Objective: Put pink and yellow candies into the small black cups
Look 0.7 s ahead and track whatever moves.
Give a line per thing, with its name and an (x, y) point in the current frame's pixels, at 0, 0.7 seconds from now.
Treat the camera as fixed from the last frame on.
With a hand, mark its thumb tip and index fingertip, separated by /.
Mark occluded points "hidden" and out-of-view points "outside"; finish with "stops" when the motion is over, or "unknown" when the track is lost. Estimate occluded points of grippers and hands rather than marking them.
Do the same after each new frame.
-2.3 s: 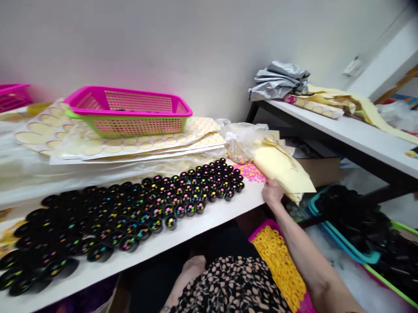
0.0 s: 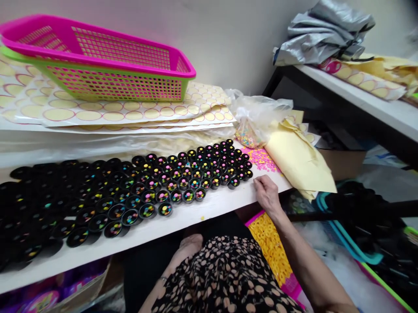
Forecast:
right hand: (256, 182)/(255, 186) (248, 202)/(244, 196)

